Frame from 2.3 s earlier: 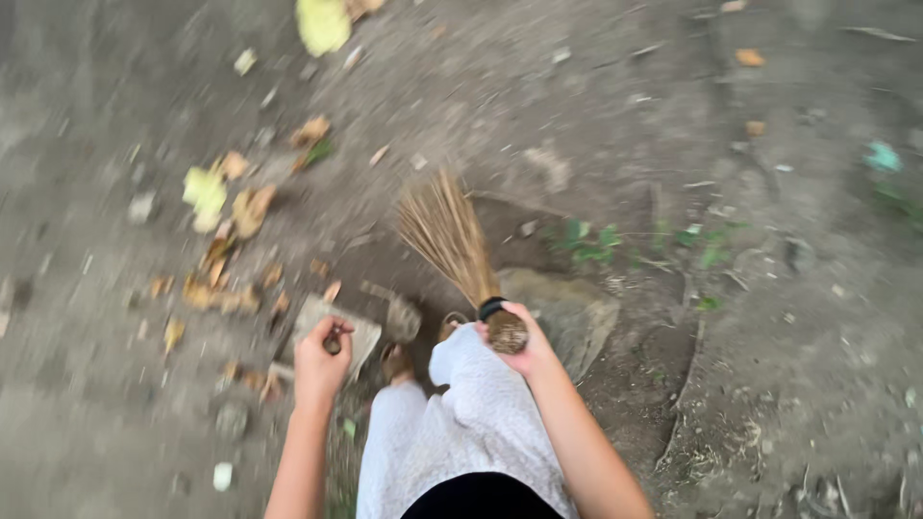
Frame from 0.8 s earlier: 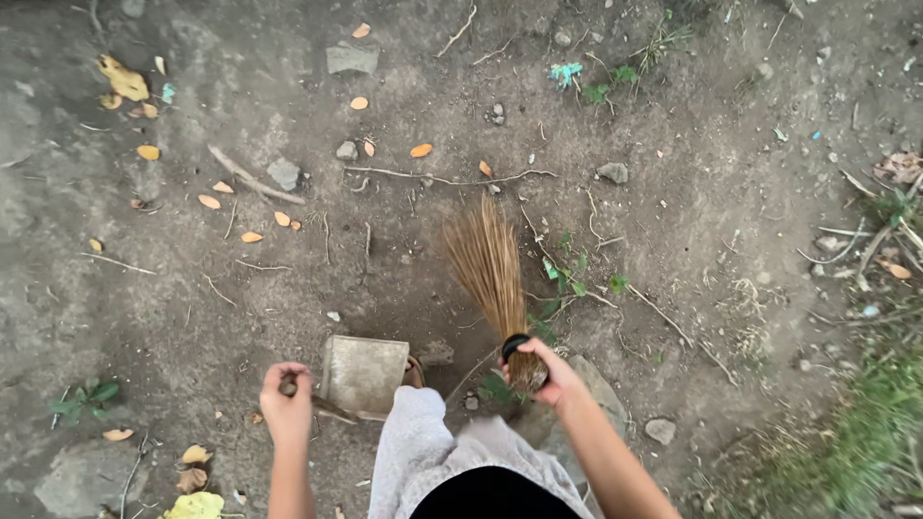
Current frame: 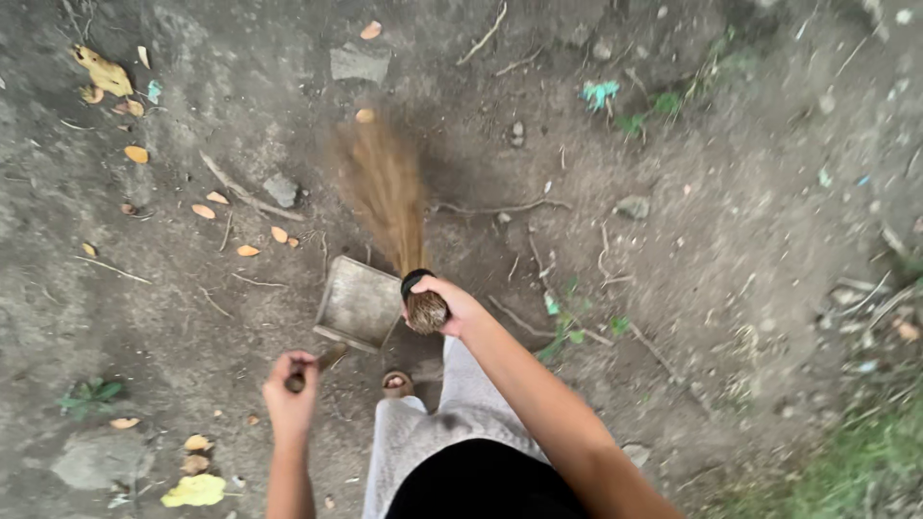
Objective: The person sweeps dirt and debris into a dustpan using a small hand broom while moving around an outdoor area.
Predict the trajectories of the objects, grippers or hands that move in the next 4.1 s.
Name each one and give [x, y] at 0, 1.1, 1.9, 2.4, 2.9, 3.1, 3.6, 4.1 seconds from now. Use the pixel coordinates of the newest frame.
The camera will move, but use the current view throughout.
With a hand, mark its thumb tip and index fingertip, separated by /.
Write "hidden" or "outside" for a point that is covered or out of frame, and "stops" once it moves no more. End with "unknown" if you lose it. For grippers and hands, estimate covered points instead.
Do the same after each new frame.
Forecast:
straw hand broom: [397, 223] [396, 178] [304, 240] [262, 338] [270, 337] [221, 366] [185, 385] [226, 497]
metal dustpan with wooden handle: [356, 306] [349, 320] [302, 339] [248, 426] [208, 502] outside outside outside
left hand: [311, 363]/[310, 360] [328, 350]/[325, 347] [294, 399]/[290, 396] [255, 476]/[253, 478] outside outside outside outside
right hand: [422, 287]/[414, 287] [418, 230]/[413, 232] [395, 269]/[387, 258] [313, 375]/[318, 363] [295, 390]/[309, 386] [312, 385]/[314, 378] [257, 388]/[262, 381] outside

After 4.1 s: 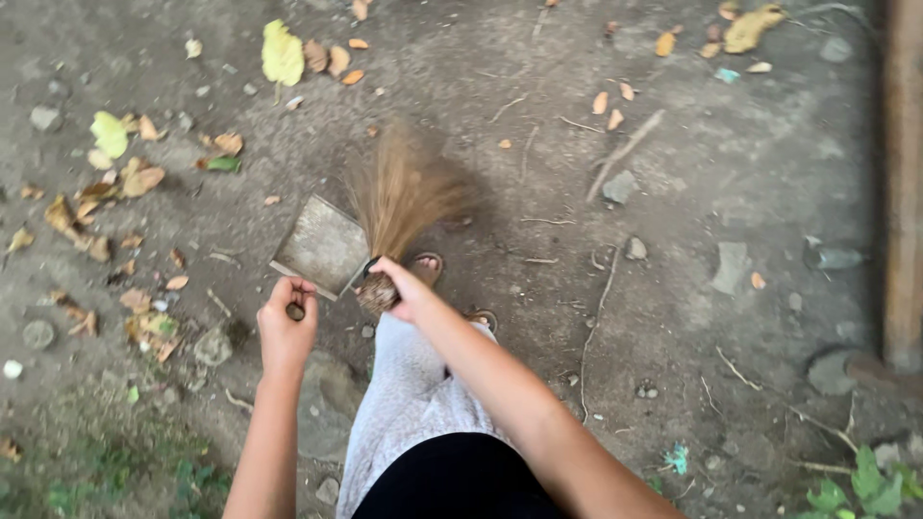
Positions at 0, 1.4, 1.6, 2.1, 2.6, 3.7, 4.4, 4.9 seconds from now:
straw hand broom: [397, 216] [713, 376] [756, 465] [848, 412] [897, 286] [733, 153] [695, 68] [648, 77]
metal dustpan with wooden handle: [322, 248] [543, 269] [609, 270] [737, 296] [796, 289] [673, 129] outside outside
left hand: [308, 293]/[307, 289] [528, 260]/[534, 255] [579, 260]/[583, 258] [701, 263]/[704, 262] [766, 262]/[768, 260] [619, 133]/[622, 124] [514, 44]/[517, 36] [536, 12]/[540, 4]
right hand: [375, 265]/[371, 266] [673, 427]/[654, 408] [713, 485]/[691, 464] [785, 415]/[768, 408] [852, 383]/[829, 361] [716, 242]/[692, 239] [624, 124]/[620, 128] [604, 119]/[594, 121]

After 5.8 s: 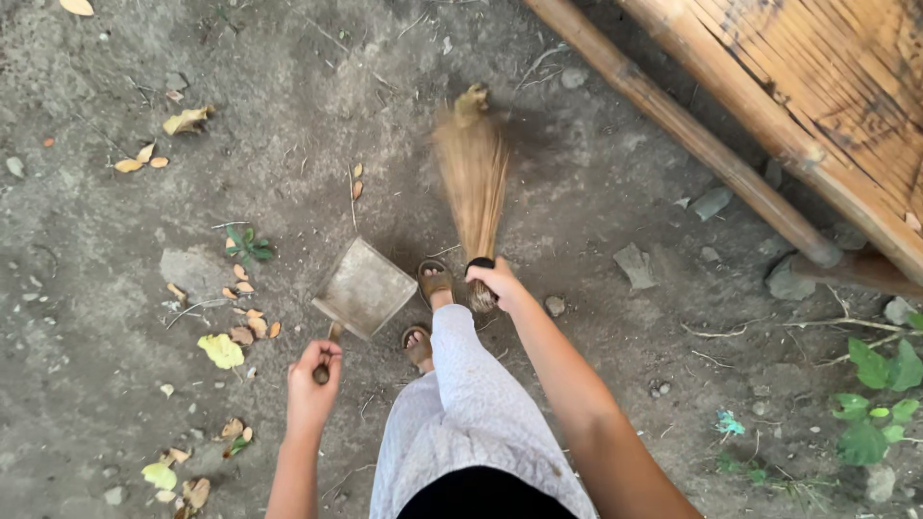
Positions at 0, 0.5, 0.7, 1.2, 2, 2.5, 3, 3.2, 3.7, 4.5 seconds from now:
straw hand broom: [476, 202] [505, 160] [479, 181] [500, 165] [501, 151] [404, 203] [337, 241] [304, 240] [307, 255] [261, 261]
metal dustpan with wooden handle: [365, 288] [364, 274] [357, 270] [342, 280] [347, 270] [318, 297] [256, 355] [243, 382] [202, 399] [193, 460]
left hand: [336, 357]/[335, 353] [335, 337]/[334, 332] [330, 343]/[328, 339] [330, 332]/[327, 327] [333, 338]/[330, 333] [316, 358]/[312, 353] [277, 431]/[268, 429] [257, 439]/[251, 437] [227, 475]/[223, 475] outside
right hand: [469, 275]/[475, 265] [493, 242]/[506, 226] [497, 238]/[496, 229] [530, 225]/[527, 216] [546, 218]/[542, 198] [483, 253]/[477, 233] [374, 293]/[377, 279] [389, 254]/[385, 244] [329, 316]/[347, 285] [276, 318]/[291, 300]

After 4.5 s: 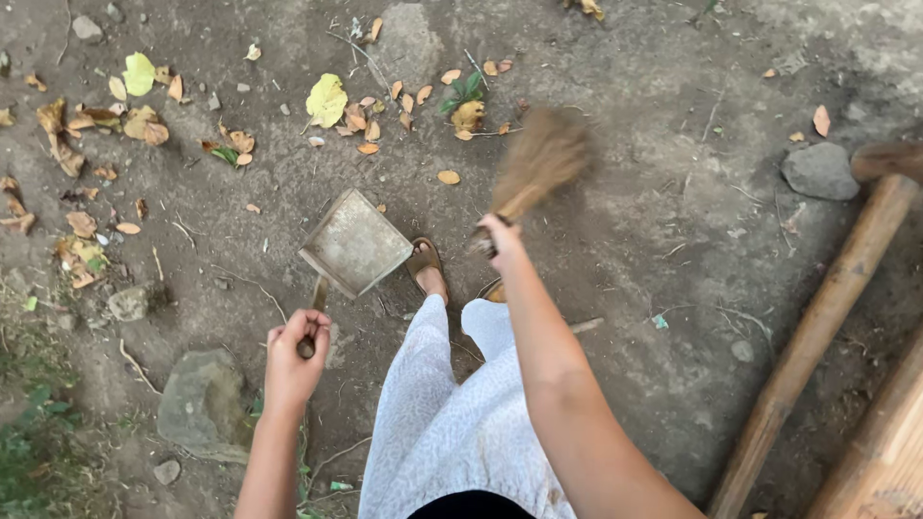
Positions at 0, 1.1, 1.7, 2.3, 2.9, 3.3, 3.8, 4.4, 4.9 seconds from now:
straw hand broom: [531, 176] [370, 211] [731, 278] [891, 169] outside [903, 133] [879, 143] outside [825, 35]
metal dustpan with wooden handle: [356, 245] [309, 272] [455, 221] [700, 136] [827, 94] [854, 80] [834, 71] [777, 56] [713, 35]
left hand: [325, 329]/[324, 324] [307, 340]/[305, 334] [415, 255]/[417, 249] [633, 138]/[635, 135] [762, 95]/[766, 92] [794, 96]/[800, 90] [774, 102]/[780, 96] [724, 103]/[727, 99] [666, 104]/[669, 96]
right hand: [480, 216]/[492, 214] [439, 290]/[450, 262] [708, 341]/[679, 323] [844, 271]/[824, 249] outside [839, 183]/[829, 185] [817, 205]/[809, 202] [892, 140]/[894, 130] [874, 159]/[842, 141]

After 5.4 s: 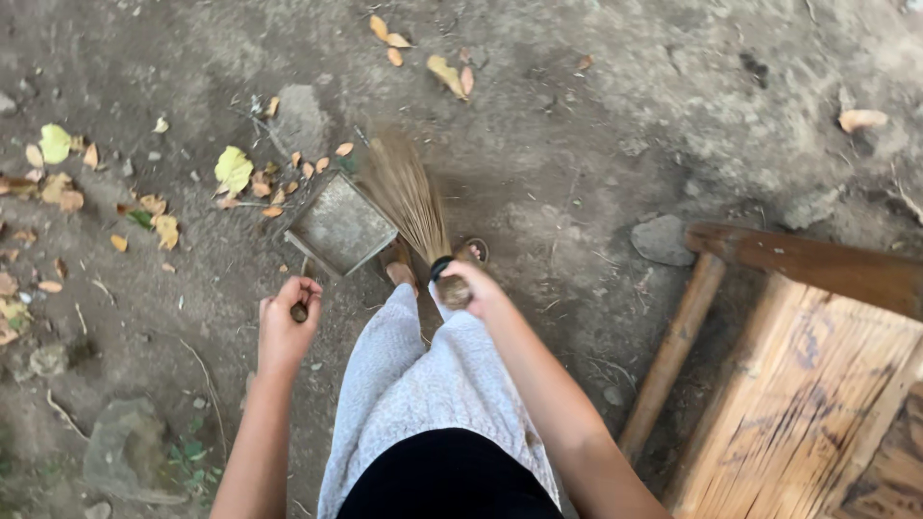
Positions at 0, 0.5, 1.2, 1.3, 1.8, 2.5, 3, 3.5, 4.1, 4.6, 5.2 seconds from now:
straw hand broom: [415, 216] [454, 145] [363, 200] [349, 192] [357, 233] [533, 210] [726, 151] [917, 6] outside outside outside
metal dustpan with wooden handle: [340, 226] [259, 250] [274, 264] [272, 260] [260, 256] [338, 258] [511, 87] outside outside outside outside
left hand: [317, 296]/[314, 292] [271, 327]/[268, 322] [280, 336]/[277, 333] [279, 335]/[276, 331] [273, 330]/[270, 327] [292, 254]/[290, 248] [473, 81]/[473, 75] outside outside outside outside
right hand: [442, 269]/[438, 268] [415, 192]/[430, 186] [375, 234]/[373, 242] [395, 239]/[392, 246] [366, 252]/[356, 259] [545, 275]/[527, 271] [707, 219]/[678, 205] [878, 99]/[836, 85] outside outside outside

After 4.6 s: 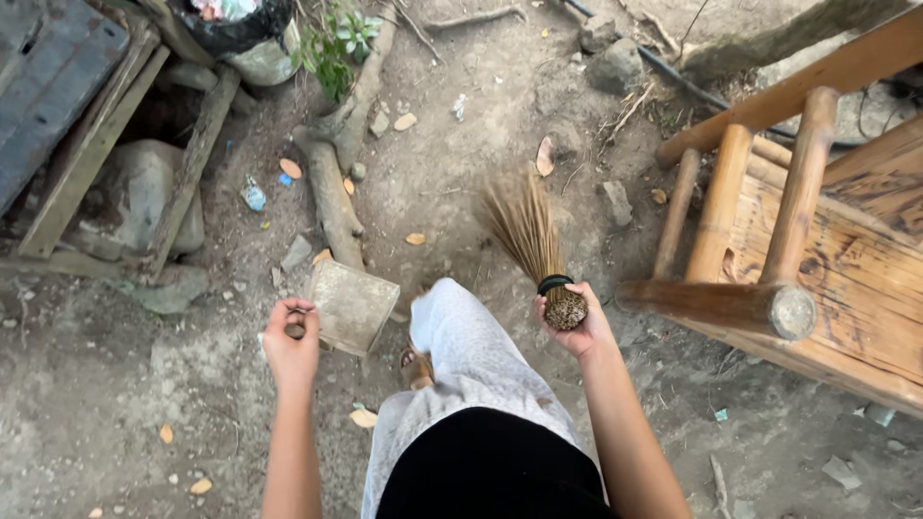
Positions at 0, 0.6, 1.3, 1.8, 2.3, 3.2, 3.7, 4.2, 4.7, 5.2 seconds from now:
straw hand broom: [534, 245] [494, 27] outside outside outside outside outside outside outside outside
metal dustpan with wooden handle: [350, 307] [343, 111] outside outside outside outside outside outside outside outside
left hand: [311, 311]/[308, 308] [311, 93]/[310, 89] outside outside outside outside outside outside outside outside
right hand: [572, 285]/[544, 289] [525, 84]/[483, 78] [528, 54]/[505, 56] outside outside outside outside outside outside outside

